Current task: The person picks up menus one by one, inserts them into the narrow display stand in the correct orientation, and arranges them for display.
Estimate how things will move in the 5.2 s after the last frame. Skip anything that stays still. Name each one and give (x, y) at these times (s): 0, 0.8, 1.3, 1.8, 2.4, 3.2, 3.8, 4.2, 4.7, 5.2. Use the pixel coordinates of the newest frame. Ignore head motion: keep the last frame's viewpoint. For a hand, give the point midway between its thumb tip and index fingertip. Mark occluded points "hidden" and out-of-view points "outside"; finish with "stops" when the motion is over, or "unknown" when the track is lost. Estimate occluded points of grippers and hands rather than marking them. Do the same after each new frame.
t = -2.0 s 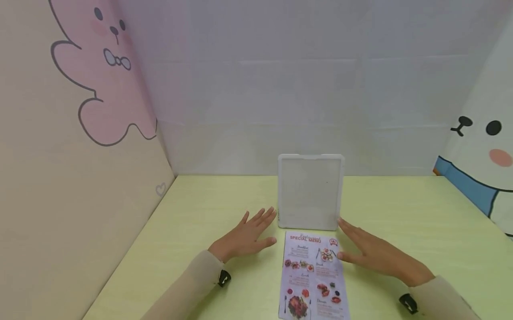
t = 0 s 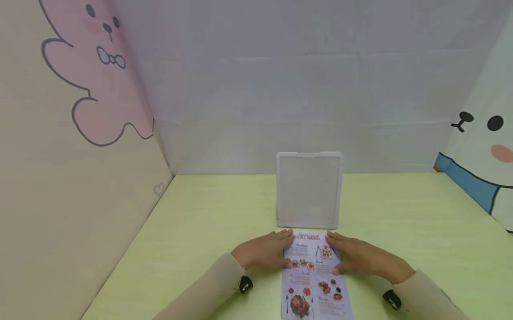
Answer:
printed special menu sheet: (315, 272) (316, 271) (316, 270) (316, 269) (315, 267) (312, 257) (314, 248) (313, 242) (312, 236) (311, 222)
left hand: (293, 249) (295, 249) (294, 246) (292, 250) (291, 252) (291, 241) (291, 232) (292, 225) (291, 219) (290, 207)
right hand: (328, 256) (328, 253) (328, 246) (327, 248) (327, 253) (327, 243) (329, 233) (329, 228) (329, 222) (329, 214)

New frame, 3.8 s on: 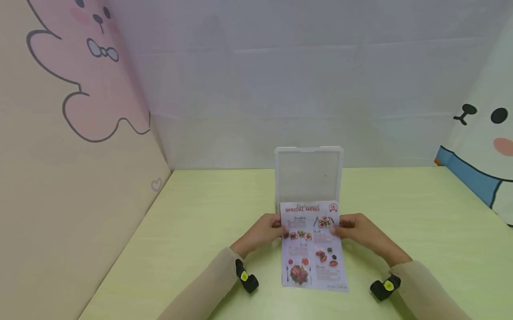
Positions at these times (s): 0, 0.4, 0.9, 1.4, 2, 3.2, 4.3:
printed special menu sheet: (313, 244) (312, 239) (311, 233) (310, 219) (311, 209) (312, 193) (311, 179)
left hand: (290, 228) (291, 222) (290, 215) (289, 203) (289, 194) (290, 190) (289, 180)
right hand: (328, 229) (329, 224) (329, 218) (328, 210) (330, 205) (331, 193) (330, 189)

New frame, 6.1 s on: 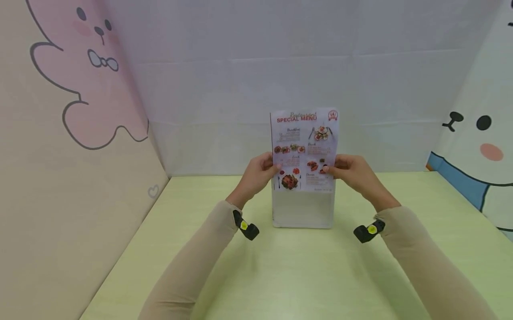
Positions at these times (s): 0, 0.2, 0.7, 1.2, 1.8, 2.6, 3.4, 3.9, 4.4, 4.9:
printed special menu sheet: (305, 152) (305, 146) (305, 134) (304, 124) (303, 117) (304, 115) (305, 117) (304, 119) stops
left hand: (281, 161) (282, 154) (280, 148) (276, 136) (275, 129) (276, 127) (278, 132) (279, 137) (277, 139) (276, 140)
right hand: (321, 166) (322, 160) (323, 148) (322, 139) (324, 130) (327, 129) (327, 130) (325, 131) (323, 134) (322, 136)

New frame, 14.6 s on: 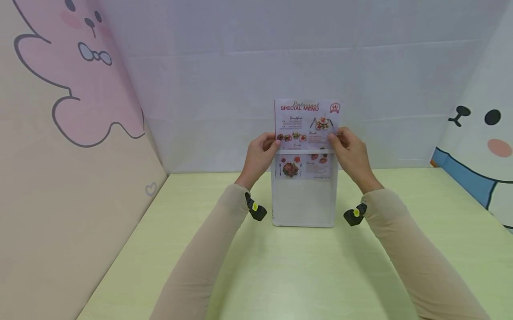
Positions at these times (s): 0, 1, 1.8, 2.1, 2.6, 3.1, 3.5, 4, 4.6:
printed special menu sheet: (307, 140) (305, 144) (304, 146) (305, 147) stops

